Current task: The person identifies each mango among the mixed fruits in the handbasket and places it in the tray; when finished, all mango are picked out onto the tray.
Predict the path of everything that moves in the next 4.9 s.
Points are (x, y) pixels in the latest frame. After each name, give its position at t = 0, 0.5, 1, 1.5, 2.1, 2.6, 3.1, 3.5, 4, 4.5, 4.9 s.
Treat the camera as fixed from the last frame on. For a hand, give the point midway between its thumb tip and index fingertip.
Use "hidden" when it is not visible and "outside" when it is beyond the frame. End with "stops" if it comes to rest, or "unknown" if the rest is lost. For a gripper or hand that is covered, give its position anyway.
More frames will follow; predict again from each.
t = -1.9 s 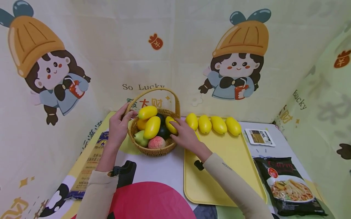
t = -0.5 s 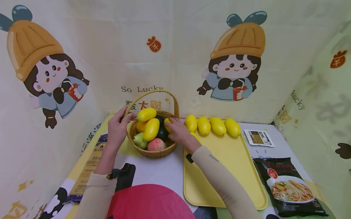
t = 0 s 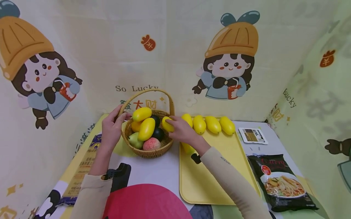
yellow mango: (168, 124) (186, 125) (201, 135) (203, 141) stops
right hand: (166, 128) (184, 129) (200, 137) (203, 144) (203, 146) (204, 145) (199, 140) (184, 136) (165, 133) (152, 131) (144, 132)

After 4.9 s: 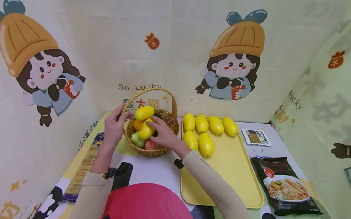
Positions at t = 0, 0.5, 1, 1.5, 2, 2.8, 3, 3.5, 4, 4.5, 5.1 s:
yellow mango: (147, 129) (146, 129) (147, 129) (151, 127) (155, 125) (155, 126) (159, 126) (179, 128) (200, 131) (216, 136) (219, 142)
right hand: (146, 131) (141, 133) (143, 135) (148, 132) (157, 129) (155, 129) (159, 129) (179, 132) (201, 135) (218, 139) (221, 149)

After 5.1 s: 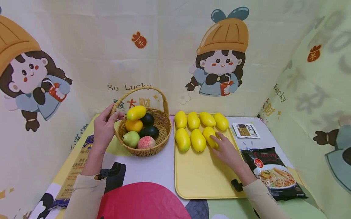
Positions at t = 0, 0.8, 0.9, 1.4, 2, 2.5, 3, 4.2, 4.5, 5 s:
yellow mango: (136, 113) (136, 113) (136, 113) (136, 113) (136, 113) (136, 113) (133, 114) (142, 116) (145, 119) (149, 123)
right hand: (212, 144) (210, 140) (207, 138) (183, 132) (161, 125) (143, 119) (133, 116) (140, 121) (144, 123) (150, 128)

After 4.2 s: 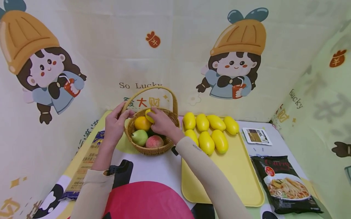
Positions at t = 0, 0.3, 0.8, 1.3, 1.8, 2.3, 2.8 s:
yellow mango: (151, 116) (155, 119) (159, 123) (174, 124) (193, 125) (211, 128) (231, 134)
right hand: (149, 120) (153, 123) (159, 128) (174, 129) (194, 130) (211, 133) (233, 141)

